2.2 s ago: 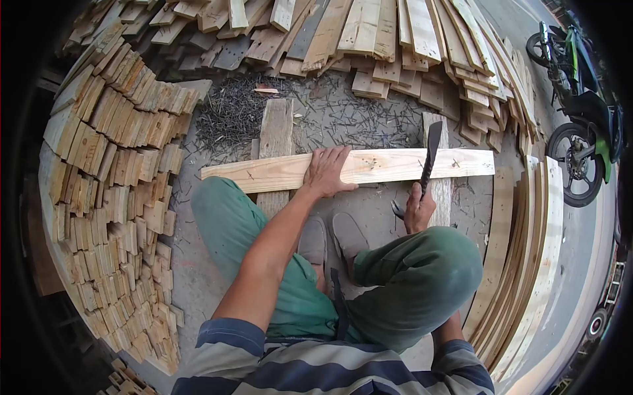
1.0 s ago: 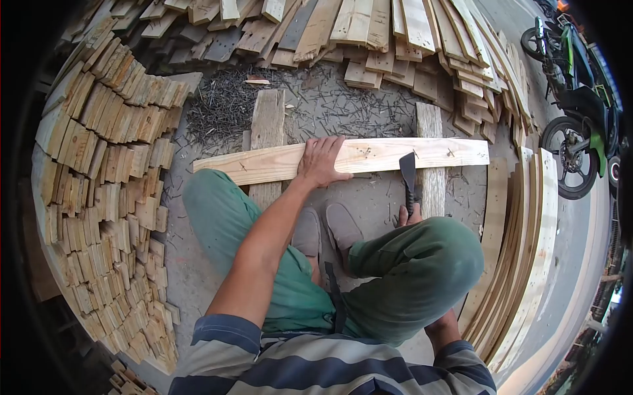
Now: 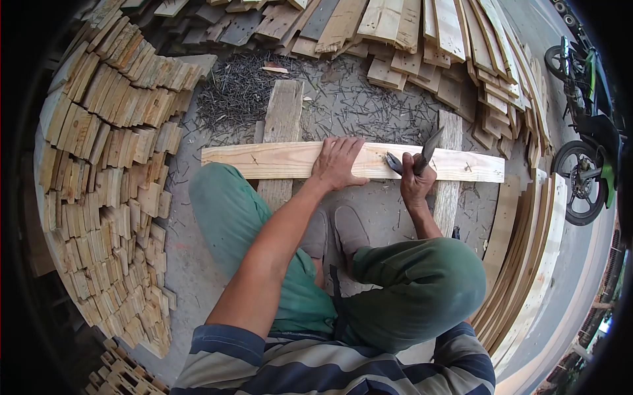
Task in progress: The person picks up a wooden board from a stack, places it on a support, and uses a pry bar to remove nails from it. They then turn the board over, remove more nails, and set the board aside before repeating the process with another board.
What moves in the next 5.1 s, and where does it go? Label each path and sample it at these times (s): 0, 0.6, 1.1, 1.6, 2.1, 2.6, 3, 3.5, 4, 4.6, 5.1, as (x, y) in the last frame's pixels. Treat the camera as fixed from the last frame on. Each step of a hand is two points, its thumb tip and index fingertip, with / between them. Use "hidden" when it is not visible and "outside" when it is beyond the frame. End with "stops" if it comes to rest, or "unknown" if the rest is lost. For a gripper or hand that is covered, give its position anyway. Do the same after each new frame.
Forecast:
pale wooden board with nails: (358, 160) (359, 159) (363, 160) (373, 161) (368, 161) (371, 162) (364, 160) (387, 144) (558, 34) (375, 158) (346, 151)
dark steel pry bar: (417, 164) (350, 198) (442, 139) (414, 100) (401, 185) (425, 204) (477, 227) hidden hidden (446, 269) (446, 265)
left hand: (365, 181)/(363, 138) (364, 176)/(363, 138) (367, 181)/(364, 139) (368, 184)/(365, 140) (366, 184)/(364, 141) (367, 184)/(365, 141) (400, 188)/(408, 144) (418, 169)/(434, 124) unknown
right hand: (406, 154)/(408, 165) (361, 189)/(370, 190) (440, 120)/(436, 140) (403, 91)/(407, 114) (400, 204)/(405, 212) (419, 212)/(421, 217) (405, 217)/(409, 220) (399, 213)/(401, 215) (393, 237)/(394, 239) (439, 270)/(432, 274) (438, 263)/(431, 268)

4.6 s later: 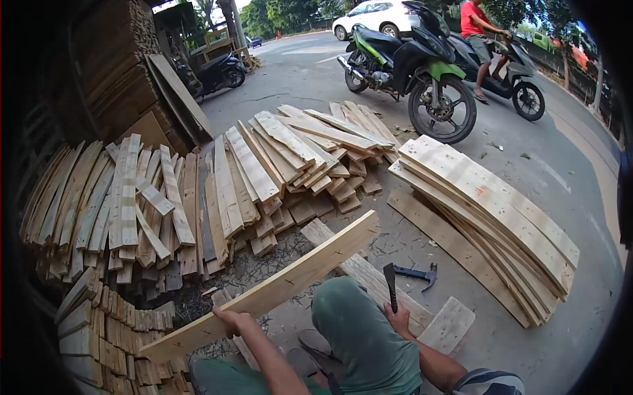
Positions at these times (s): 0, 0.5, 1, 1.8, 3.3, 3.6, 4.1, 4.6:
pale wooden board with nails: (269, 293) (254, 303) (263, 296) (294, 301) (284, 303) stops
dark steel pry bar: (393, 296) (395, 294) (394, 294) (392, 279) (379, 252) (390, 243) (389, 253) (419, 253)
left hand: (212, 303)/(228, 326) (224, 305)/(236, 334) (267, 282)/(230, 281) (304, 313)/(293, 282) (298, 317)/(285, 287) (298, 316)/(284, 286) (299, 314)/(284, 286) (305, 309)/(291, 288)
right hand: (387, 303)/(391, 309) (386, 300)/(390, 307) (386, 301)/(389, 307) (386, 297)/(390, 305) (376, 253)/(387, 258) (384, 247)/(392, 254) (383, 254)/(393, 260) (418, 234)/(418, 250)

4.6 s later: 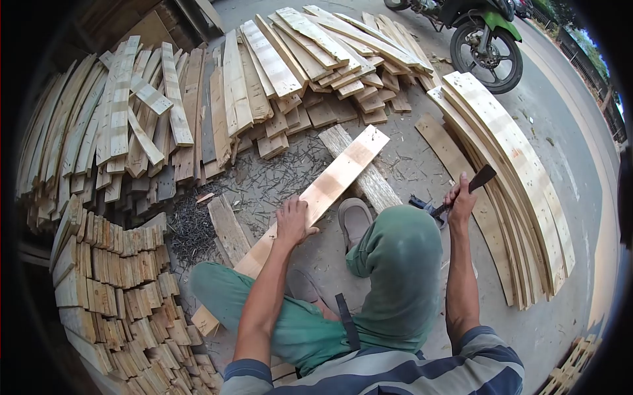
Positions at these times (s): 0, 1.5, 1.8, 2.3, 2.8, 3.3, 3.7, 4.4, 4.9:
pale wooden board with nails: (295, 219) (302, 217) (301, 222) (295, 224) (292, 226) (294, 223) (294, 225) (286, 244) (286, 244)
dark steel pry bar: (458, 196) (353, 131) (338, 168) (355, 130) (391, 122) (386, 120) (335, 161) (327, 179) (333, 169)
left hand: (316, 228)/(304, 203) (309, 205)/(301, 208) (307, 205)/(301, 209) (306, 206)/(300, 210) (306, 206)/(300, 209) (306, 205)/(301, 208) (307, 205)/(301, 210) (228, 209)/(215, 197) (236, 263)/(222, 247)
right hand: (463, 174)/(458, 191) (334, 123)/(342, 128) (309, 172)/(322, 175) (345, 108)/(355, 122) (392, 91)/(397, 106) (385, 90)/(389, 105) (318, 163)/(332, 171) (311, 166)/(324, 172) (319, 145)/(325, 155)

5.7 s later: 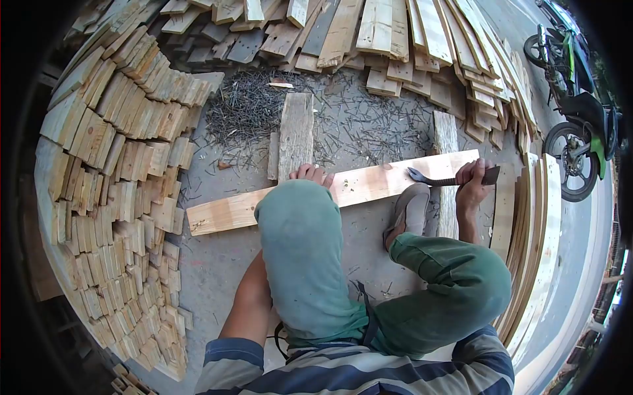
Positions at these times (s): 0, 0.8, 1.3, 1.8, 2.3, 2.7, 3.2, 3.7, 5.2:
pale wooden board with nails: (341, 190) (344, 184) (337, 188) (369, 189) (347, 190) (345, 188) (328, 192) (330, 193) (280, 224)
dark steel pry bar: (453, 182) (401, 169) (409, 171) (441, 166) (410, 181) (397, 168) (405, 167) (418, 154) (435, 155)
left hand: (331, 178)/(323, 170) (332, 175)/(323, 171) (331, 179)/(323, 177) (333, 177)/(325, 175) (332, 175)/(322, 175) (332, 174)/(322, 174) (327, 178)/(320, 178) (327, 175)/(321, 175) (211, 210)/(190, 211)
right hand: (480, 158)/(476, 170) (391, 151)/(403, 167) (442, 136)/(441, 158) (472, 130)/(466, 147) (424, 145)/(426, 163) (407, 136)/(410, 155) (441, 133)/(440, 152) (445, 122)/(442, 137) (436, 105)/(451, 125)

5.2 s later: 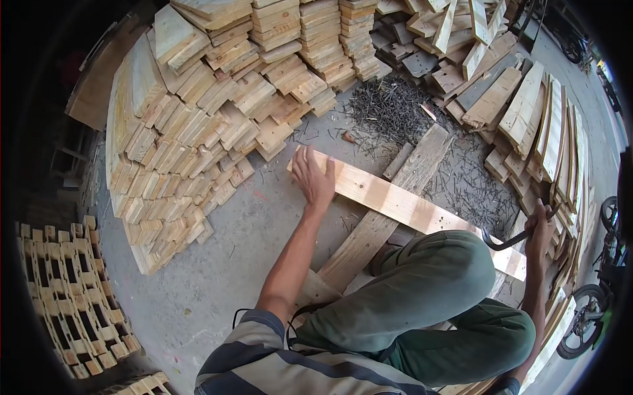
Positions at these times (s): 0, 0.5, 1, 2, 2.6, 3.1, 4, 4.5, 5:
dark steel pry bar: (522, 234) (459, 181) (360, 154) (408, 189) (404, 142) (365, 158) stops
left hand: (336, 161)/(317, 148) (318, 153)/(316, 164) (327, 147)/(324, 160) (326, 149)/(321, 157) stops
right hand: (541, 200)/(542, 219) (459, 146)/(472, 171) (342, 131)/(363, 147) (448, 167)/(446, 181) (434, 119)/(436, 137) (356, 132)/(370, 148) (354, 142)/(369, 156) (363, 131)/(375, 147) (390, 134)/(398, 149)

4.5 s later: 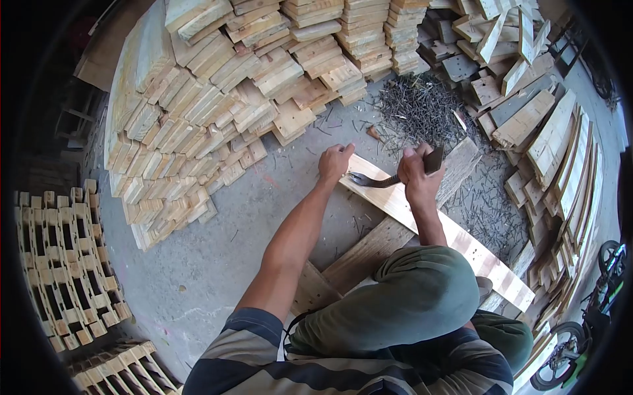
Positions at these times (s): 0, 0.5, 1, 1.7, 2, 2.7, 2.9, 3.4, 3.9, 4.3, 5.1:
pale wooden board with nails: (435, 224) (434, 224) (441, 230) (428, 226) (428, 223) (428, 228) (430, 227) (431, 240) (433, 246) (437, 233) (439, 228)
dark steel pry bar: (401, 176) (398, 178) (437, 177) (393, 173) (387, 172) (403, 177) (410, 186) (429, 195) (436, 209) (391, 181) (415, 196)
left hand: (352, 145)/(345, 151) (353, 148)/(345, 152) (354, 144)/(345, 152) (349, 141)/(345, 153) (349, 140)/(346, 152) (351, 140)/(345, 150) (350, 143)/(344, 153) (345, 165)/(337, 154) (327, 170)/(325, 168) (363, 197)/(335, 183) (389, 202)/(377, 198)
right hand: (404, 145)/(413, 165) (432, 154)/(437, 172) (476, 146)/(474, 162) (398, 138)/(407, 161) (383, 137)/(396, 157) (435, 151)/(435, 166) (450, 164)/(450, 180) (479, 185)/(475, 198) (454, 169)/(461, 189) (394, 143)/(405, 164) (463, 181)/(459, 194)

